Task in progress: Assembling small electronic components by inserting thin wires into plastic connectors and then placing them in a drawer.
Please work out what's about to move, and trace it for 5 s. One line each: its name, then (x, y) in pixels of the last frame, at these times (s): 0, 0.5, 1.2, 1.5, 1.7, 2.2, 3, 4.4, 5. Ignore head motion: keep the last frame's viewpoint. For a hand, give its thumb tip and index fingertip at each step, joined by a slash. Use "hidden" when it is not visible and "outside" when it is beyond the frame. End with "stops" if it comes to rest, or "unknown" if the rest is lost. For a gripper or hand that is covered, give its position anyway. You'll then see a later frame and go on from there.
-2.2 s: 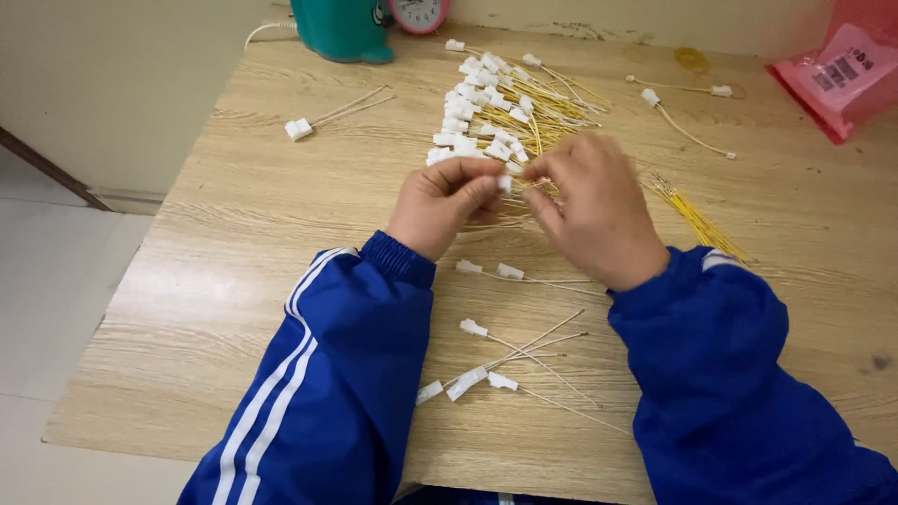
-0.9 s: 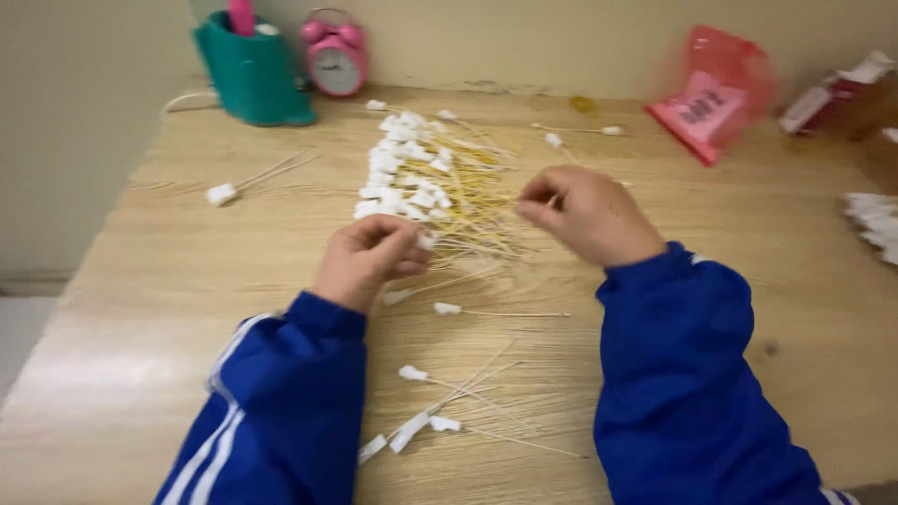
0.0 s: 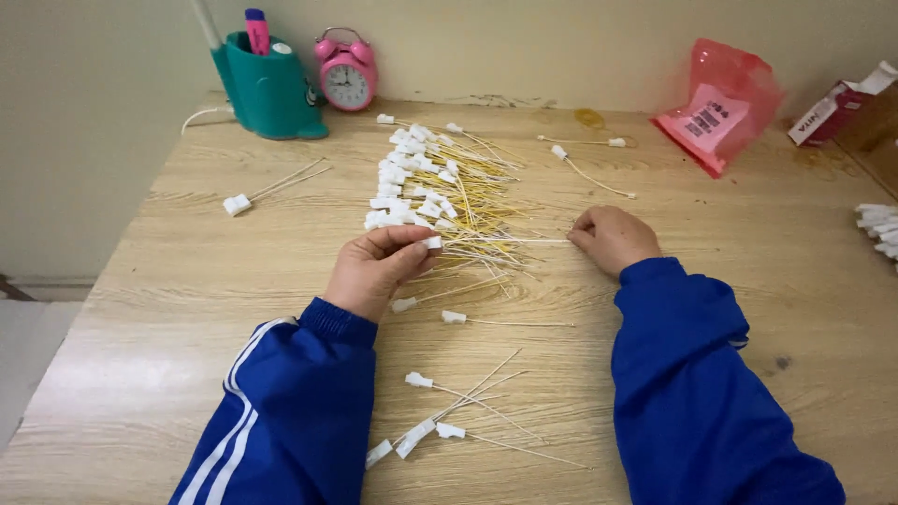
white connector with white wire: (480, 241) (482, 243) (448, 243) (450, 245) (446, 242) (448, 245) (448, 246) (443, 244) hidden
white connector with white wire: (498, 323) (498, 323) (498, 323) (498, 323) (498, 323) (498, 323) (498, 323) (498, 323) (464, 311)
thin yellow wire: hidden (596, 243) (501, 245) (493, 246) (498, 244) (493, 246) (492, 247) (454, 237) hidden
left hand: (430, 250)/(429, 231) (430, 249)/(429, 232) (427, 247)/(427, 233) (436, 249)/(435, 231) (429, 246)/(430, 230) (430, 249)/(432, 233) (432, 248)/(432, 231) (435, 247)/(434, 229) (460, 281)/(464, 256)
right hand: (571, 234)/(576, 230) (587, 195)/(596, 197) (469, 241)/(472, 241) (464, 242)/(466, 240) (471, 240)/(475, 238) (465, 241)/(469, 245) (464, 241)/(467, 246) (452, 237)/(455, 239) (476, 310)/(484, 309)

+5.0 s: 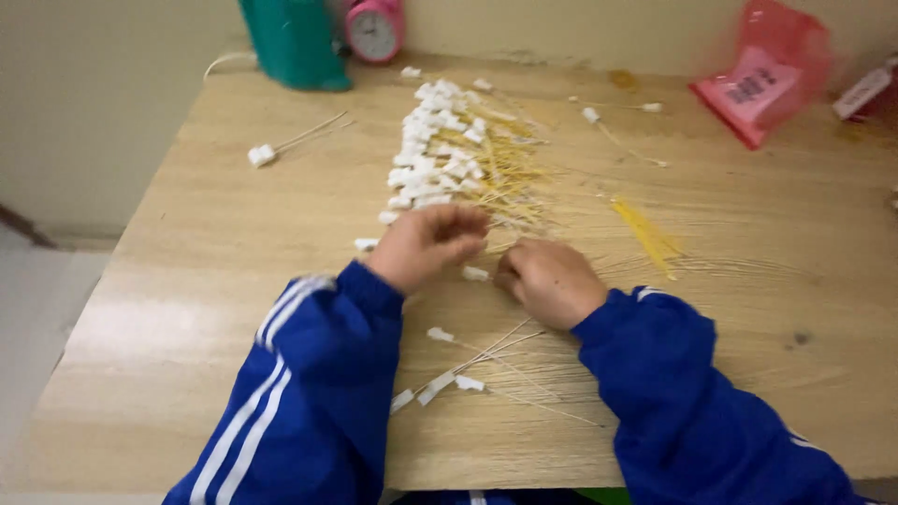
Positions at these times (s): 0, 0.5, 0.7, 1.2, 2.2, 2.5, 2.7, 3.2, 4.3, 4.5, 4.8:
white connector with white wire: (485, 276) (495, 260) (500, 237) (497, 217) (477, 225) (473, 226) (474, 226) (474, 229) (469, 217) (478, 214) hidden
white connector with white wire: (484, 352) (484, 352) (484, 352) (484, 352) (484, 352) (484, 352) (484, 352) (484, 352) (484, 352) (484, 352) (463, 323)
thin yellow wire: hidden hidden hidden (609, 203) (504, 200) (492, 214) (493, 216) (489, 219) (483, 212) hidden hidden
left hand: (484, 245)/(489, 220) (480, 263)/(481, 245) (468, 236)/(471, 223) (448, 227)/(449, 214) (449, 229)/(453, 216) (447, 228)/(454, 217) (448, 229)/(454, 217) (449, 228)/(454, 218) (448, 219)/(447, 207) (431, 204)/(429, 188) (447, 215)/(450, 197)
right hand: (498, 275)/(506, 275) (513, 265)/(517, 263) (572, 209)/(576, 203) (610, 204)/(615, 199) (506, 201)/(502, 196) (496, 213)/(498, 214) (493, 216)/(499, 217) (489, 220)/(498, 222) (474, 224)/(481, 205) (463, 319)/(479, 305) (469, 329)/(488, 321)

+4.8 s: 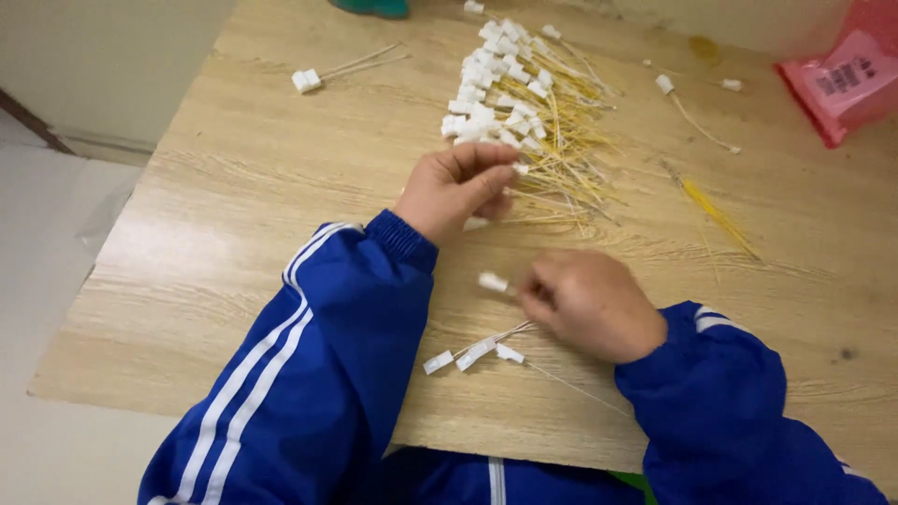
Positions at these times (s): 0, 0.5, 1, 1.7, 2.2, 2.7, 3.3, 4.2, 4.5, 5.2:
white connector with white wire: (509, 290) (549, 224) (568, 216) (564, 206) (555, 204) (526, 197) (527, 195) (533, 208) (533, 207) (542, 179)
white connector with white wire: (558, 380) (558, 380) (558, 380) (558, 380) (558, 380) (558, 380) (558, 380) (558, 380) (558, 380) (529, 364)
thin yellow wire: hidden hidden (694, 193) (644, 211) (637, 177) (556, 198) (552, 197) (549, 207) (547, 205) hidden
left hand: (512, 173)/(515, 154) (536, 217)/(537, 206) (521, 204)/(523, 189) (513, 199)/(517, 184) (507, 193)/(512, 183) (500, 189)/(508, 176) (503, 187)/(511, 175) (516, 201)/(522, 191) (514, 200)/(518, 191) (493, 161)/(488, 126)
right hand: (515, 297)/(535, 292) (563, 236)/(580, 240) (699, 197)/(704, 194) (654, 184)/(648, 186) (634, 186)/(634, 182) (555, 199)/(562, 201) (556, 199)/(557, 204) (555, 205)/(554, 211) (552, 204)/(553, 215) (534, 387)/(550, 362)

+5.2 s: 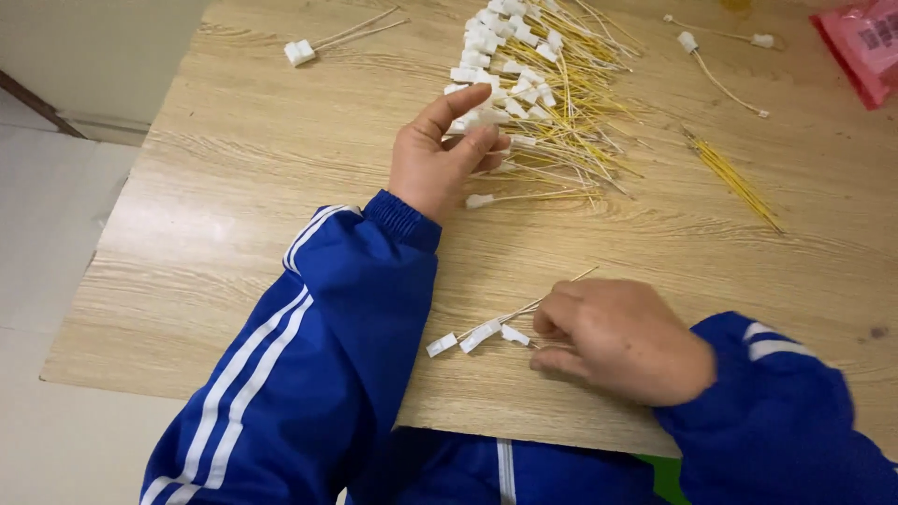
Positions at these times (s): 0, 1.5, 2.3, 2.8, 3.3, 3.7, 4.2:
white connector with white wire: (533, 344) (545, 189) (556, 188) (538, 166) stops
thin yellow wire: hidden (708, 155) (717, 148) (561, 162) (555, 162) stops
left hand: (493, 131)/(489, 92) (520, 176)/(520, 164) (525, 174)/(525, 161) (512, 156)/(515, 144) (509, 154)/(511, 144) (507, 150)/(510, 140) (506, 146)/(507, 141)
right hand: (538, 366)/(555, 341) (713, 158)/(717, 155) (731, 129)/(729, 121) (567, 167)/(562, 159) (560, 160)/(560, 155) stops

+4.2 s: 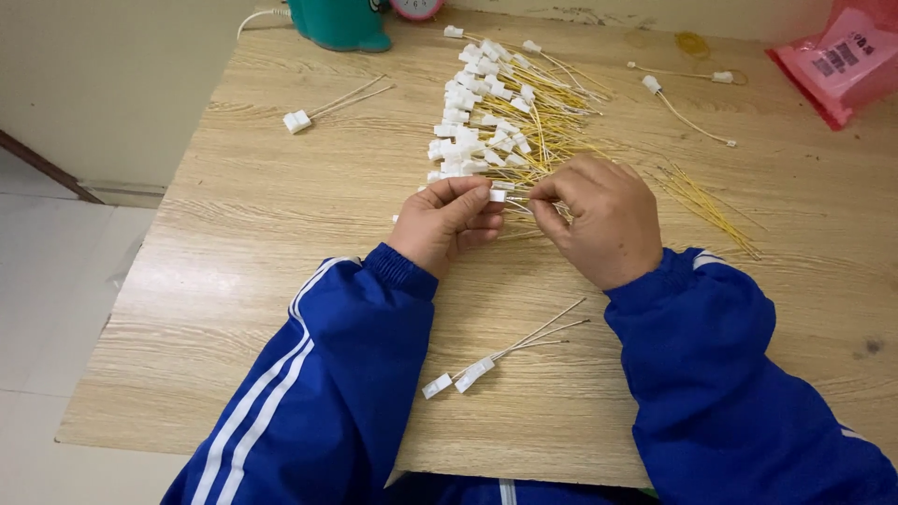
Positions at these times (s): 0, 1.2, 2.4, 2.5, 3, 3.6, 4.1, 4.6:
white connector with white wire: (512, 202) (512, 201) (501, 183) (519, 188) hidden hidden hidden hidden
white connector with white wire: (495, 358) (495, 358) (495, 358) (495, 358) (478, 354) (524, 256) (560, 223) (549, 214)
white connector with white wire: (529, 337) (529, 337) (529, 337) (529, 337) (477, 332) (506, 315) stops
left hand: (486, 190)/(488, 185) (486, 191)/(487, 186) (479, 178)/(478, 170) (481, 178)/(472, 153) (495, 185)/(496, 162) (504, 193)/(514, 197) (504, 216)/(505, 206) (497, 206)/(499, 197)
right hand: (536, 194)/(537, 198) (533, 195)/(536, 197) (496, 365)/(491, 338) (498, 369)/(494, 342) (493, 370)/(487, 341) (547, 258)/(553, 256) (633, 203)/(640, 191) (678, 201)/(689, 198)

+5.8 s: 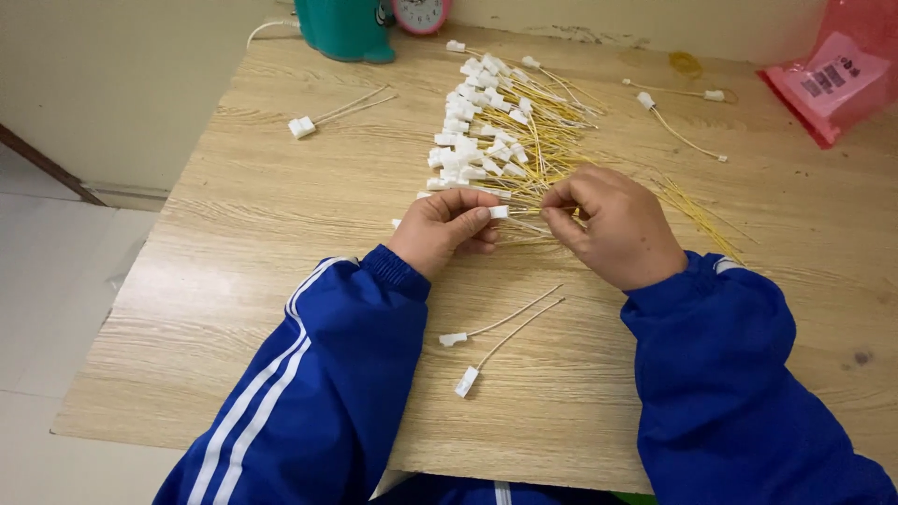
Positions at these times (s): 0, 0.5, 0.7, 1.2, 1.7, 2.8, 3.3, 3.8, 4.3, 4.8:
white connector with white wire: (501, 321) (501, 321) (501, 321) (501, 321) (501, 321) (501, 321) (501, 321) (501, 321) (509, 247) (527, 216)
left hand: (488, 213)/(495, 203) (489, 212)/(496, 205) (492, 217)/(499, 208) (490, 214)/(499, 206) (492, 214)/(501, 206) (493, 211)/(501, 203) (495, 212)/(500, 206) (466, 178)/(464, 162) (490, 190)/(499, 191) (489, 208)/(492, 198)
right hand: (545, 208)/(550, 206) (546, 211)/(551, 210) (538, 211)/(544, 213) (539, 207)/(541, 208) (537, 213)/(546, 216) (542, 214)/(546, 219) (524, 214)/(532, 224) (482, 321)/(486, 302) (519, 253)/(532, 251) (635, 178)/(647, 170)

